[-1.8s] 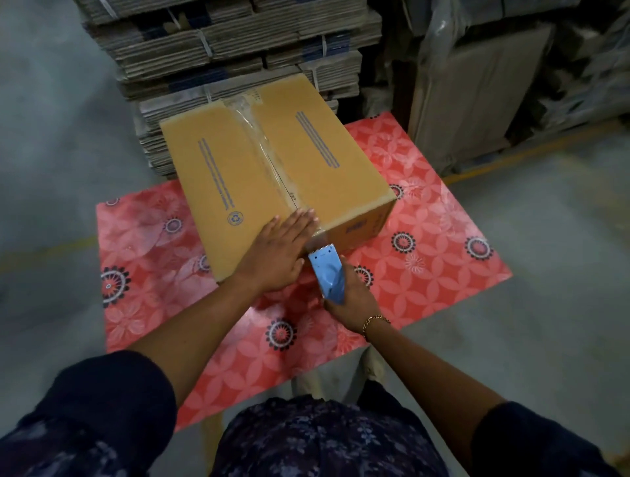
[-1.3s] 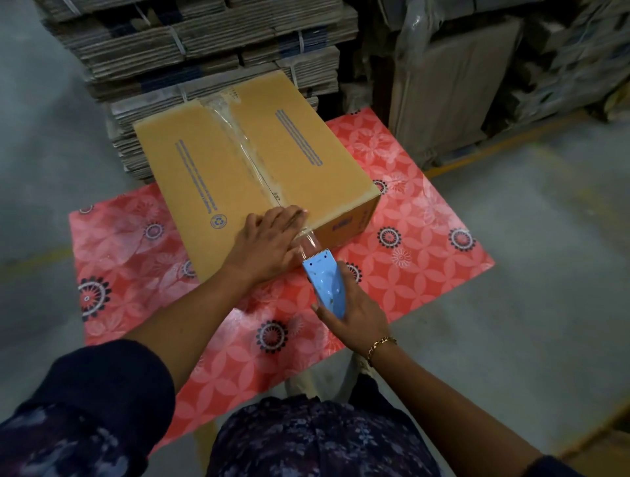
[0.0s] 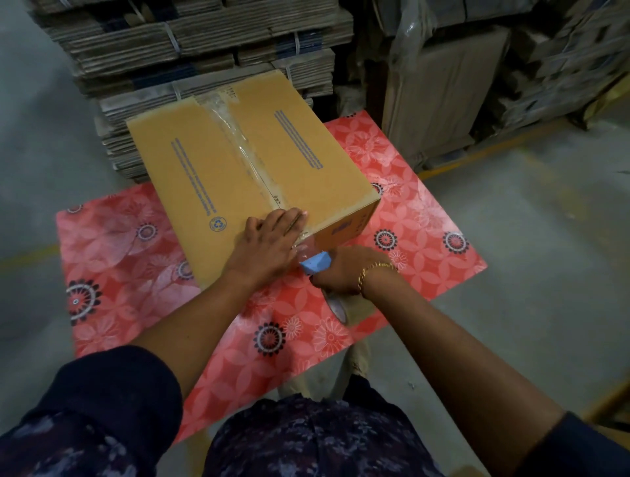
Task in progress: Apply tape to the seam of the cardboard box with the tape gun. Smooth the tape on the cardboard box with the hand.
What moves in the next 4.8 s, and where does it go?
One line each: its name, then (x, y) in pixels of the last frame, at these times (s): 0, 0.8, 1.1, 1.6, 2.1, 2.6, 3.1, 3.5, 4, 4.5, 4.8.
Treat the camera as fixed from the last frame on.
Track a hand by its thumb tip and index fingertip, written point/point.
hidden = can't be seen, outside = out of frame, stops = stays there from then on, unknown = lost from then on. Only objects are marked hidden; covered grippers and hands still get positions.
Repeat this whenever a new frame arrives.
blue tape gun with clear tape roll: (330, 277) (336, 296) (342, 302) stops
left hand: (300, 246)/(297, 214) (299, 242)/(297, 212) (298, 241)/(297, 211) (298, 243)/(299, 212) (290, 260)/(300, 213) (301, 242)/(301, 213) (297, 246)/(296, 214) (297, 246)/(296, 215) (288, 259)/(297, 215) (299, 246)/(292, 212) (293, 261)/(293, 213)
right hand: (311, 274)/(329, 269) (351, 307)/(327, 285) (336, 280)/(342, 271) (317, 256)/(321, 258) (311, 251)/(314, 255) (309, 248)/(311, 250) (308, 241)/(316, 201) (312, 235)/(309, 202) stops

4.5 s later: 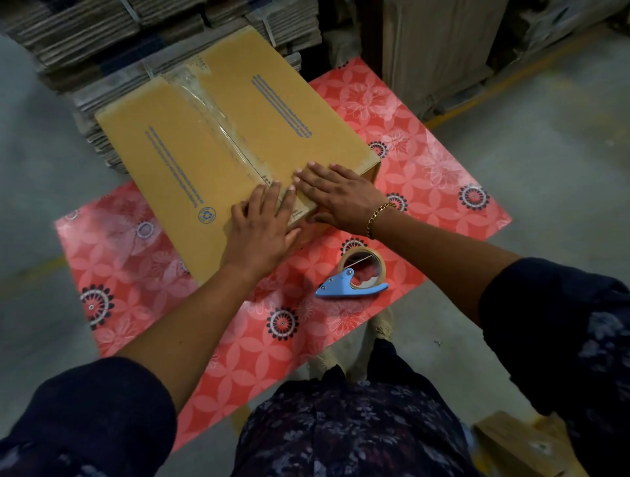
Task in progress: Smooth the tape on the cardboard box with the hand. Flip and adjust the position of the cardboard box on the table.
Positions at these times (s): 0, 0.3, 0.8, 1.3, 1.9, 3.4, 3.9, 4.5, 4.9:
brown cardboard box: (235, 148) (235, 148) (235, 148) (235, 148) (235, 148) (235, 148) (235, 148) (244, 154) (172, 189)
left hand: (296, 228)/(284, 191) (292, 244)/(285, 192) (287, 242)/(284, 193) (290, 238)/(283, 193) (297, 236)/(283, 191) (285, 250)/(283, 195) (317, 302)/(275, 279) (215, 249)/(201, 249) (129, 302)/(118, 291)
right hand: (313, 217)/(300, 178) (313, 218)/(299, 178) (316, 218)/(299, 178) (308, 228)/(298, 173) (301, 218)/(293, 173) (326, 206)/(297, 180) (379, 251)/(368, 233) (341, 155)/(346, 138) (272, 198)/(279, 173)

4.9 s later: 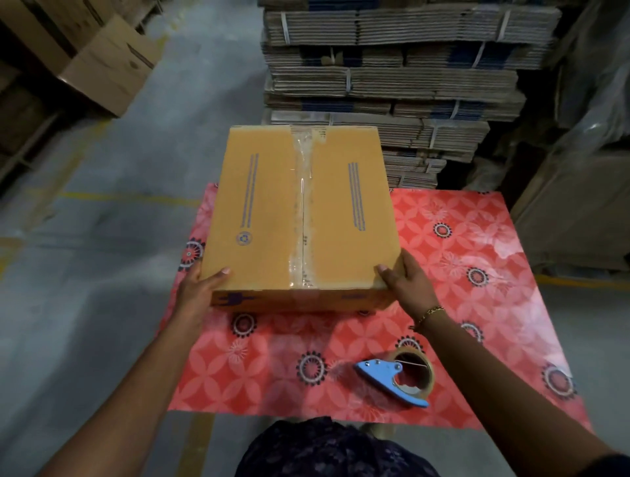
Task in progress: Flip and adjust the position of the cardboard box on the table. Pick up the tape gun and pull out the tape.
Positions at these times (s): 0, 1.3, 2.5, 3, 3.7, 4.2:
brown cardboard box: (303, 211) (288, 218) stops
blue tape gun with clear tape roll: (400, 376) (402, 371) (313, 205) (310, 202) (342, 245) (341, 245)
left hand: (230, 273)/(228, 261) (362, 329)/(362, 339) (308, 204)/(332, 206) (308, 198)/(332, 212) (335, 235)/(339, 237) (315, 244)/(307, 217)
right hand: (377, 266)/(390, 249) (428, 374)/(430, 372) (329, 256)/(317, 277) (322, 257)/(329, 273) (347, 302)/(355, 317) (344, 297)/(351, 312)

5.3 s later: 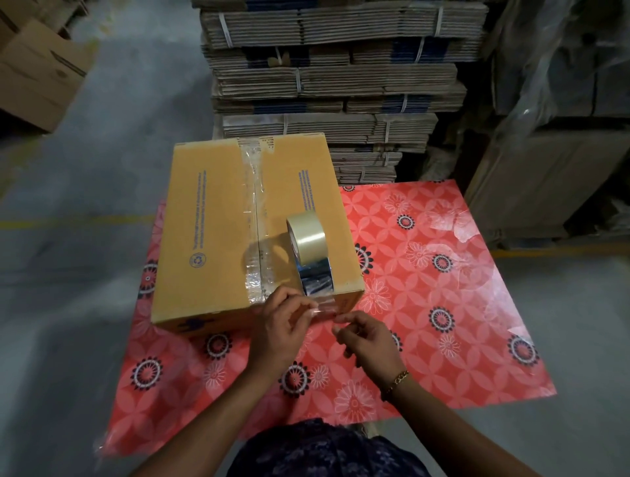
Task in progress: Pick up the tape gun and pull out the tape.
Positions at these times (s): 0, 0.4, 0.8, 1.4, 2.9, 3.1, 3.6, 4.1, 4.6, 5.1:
left hand: (313, 309)/(314, 306) (312, 309)/(313, 305) (311, 309)/(312, 306) (320, 313)/(308, 300) (320, 304)/(311, 306) (321, 304)/(309, 305) (317, 305)/(304, 301) (331, 304)/(330, 311) (321, 308)/(328, 311) (323, 306)/(324, 309)
right hand: (337, 329)/(336, 324) (344, 311)/(343, 296) (337, 308)/(337, 306) (339, 305)/(339, 305) (333, 294)/(349, 293) (327, 298)/(328, 321) (327, 298)/(330, 322) (334, 298)/(335, 318) (337, 304)/(327, 316) (344, 301)/(342, 304)

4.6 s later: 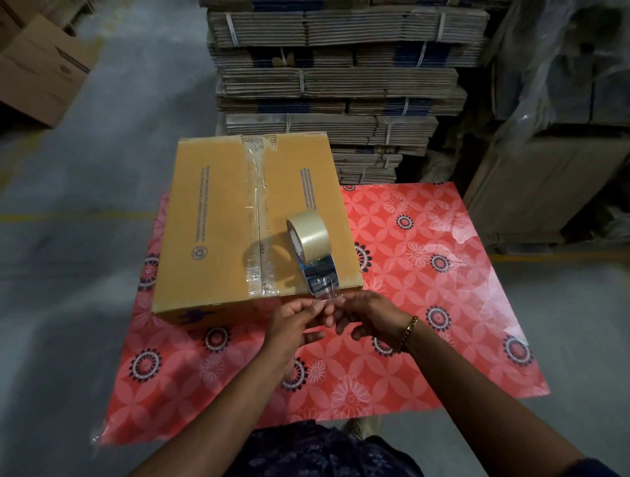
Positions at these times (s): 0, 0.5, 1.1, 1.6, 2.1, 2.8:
blue tape gun with clear tape roll: (312, 251) (312, 251) (312, 251) (312, 251) (319, 252) (458, 261)
left hand: (320, 303)/(327, 306) (322, 301)/(323, 305) (317, 294)/(312, 307) (296, 275)/(299, 269) (311, 248)/(324, 241) (448, 261)/(457, 248)
right hand: (336, 299)/(326, 311) (343, 297)/(341, 300) (332, 289)/(342, 297) (356, 267)/(349, 258) (323, 255)/(315, 244) (472, 276)/(452, 258)

